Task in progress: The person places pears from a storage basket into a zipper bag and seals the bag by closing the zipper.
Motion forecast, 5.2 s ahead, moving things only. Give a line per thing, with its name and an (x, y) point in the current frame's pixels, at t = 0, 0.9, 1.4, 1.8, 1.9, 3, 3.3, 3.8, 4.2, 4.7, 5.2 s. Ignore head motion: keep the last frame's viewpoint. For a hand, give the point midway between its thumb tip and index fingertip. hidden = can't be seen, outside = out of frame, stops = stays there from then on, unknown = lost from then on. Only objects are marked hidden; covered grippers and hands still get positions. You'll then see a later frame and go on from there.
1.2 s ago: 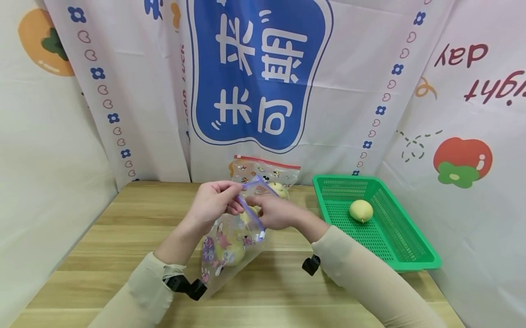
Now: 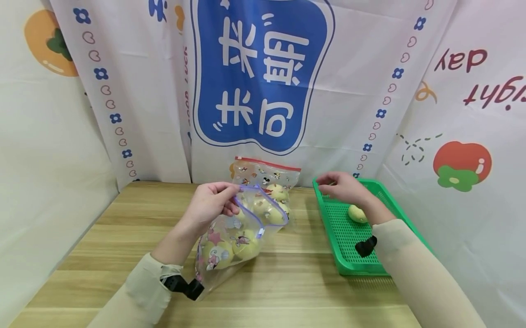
yellow pear: (358, 212) (359, 212) (359, 212) (360, 212) (359, 211) (343, 180) (328, 176) (298, 182) (278, 194) (259, 210) hidden
right hand: (309, 186) (349, 204) (349, 209) (351, 206) (351, 204) (336, 174) (320, 170) (291, 178) (270, 191) (254, 206) (247, 209)

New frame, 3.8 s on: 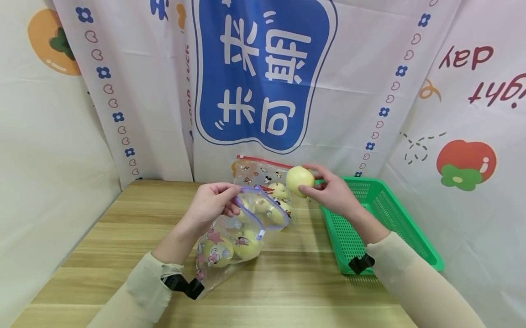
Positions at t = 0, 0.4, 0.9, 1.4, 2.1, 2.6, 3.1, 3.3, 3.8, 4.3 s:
clear cartoon-print bag with purple zipper: (235, 237) (235, 237) (233, 237) (231, 238) (233, 236) (233, 235) (263, 231) stops
yellow pear: (300, 181) (279, 193) (260, 209) hidden hidden hidden hidden hidden hidden hidden
left hand: (235, 191) (236, 191) (236, 192) (234, 190) (233, 189) (229, 191) (239, 199) (242, 202) (225, 196) (230, 198)
right hand: (293, 177) (272, 190) (255, 205) (248, 208) (256, 238) (266, 228) (289, 199) (292, 200) stops

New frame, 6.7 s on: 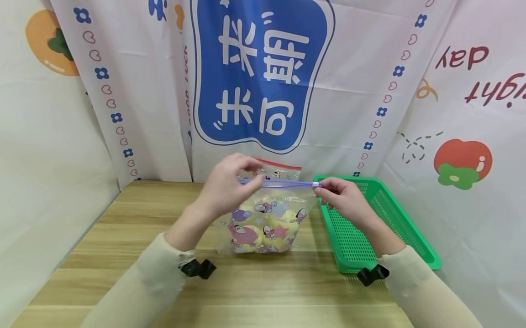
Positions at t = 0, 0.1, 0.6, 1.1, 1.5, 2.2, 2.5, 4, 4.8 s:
left hand: (256, 174) (274, 177) (306, 186) (305, 189) (296, 190) (266, 188) (248, 186) (205, 195) (208, 195)

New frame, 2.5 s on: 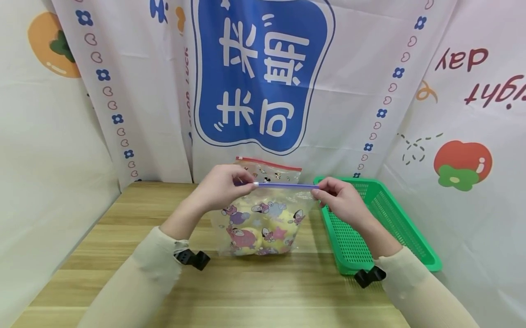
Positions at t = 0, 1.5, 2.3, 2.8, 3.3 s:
left hand: (249, 187) (205, 196) (209, 196) (217, 179) unknown
right hand: (306, 193) (305, 192) (305, 200) (298, 186) unknown

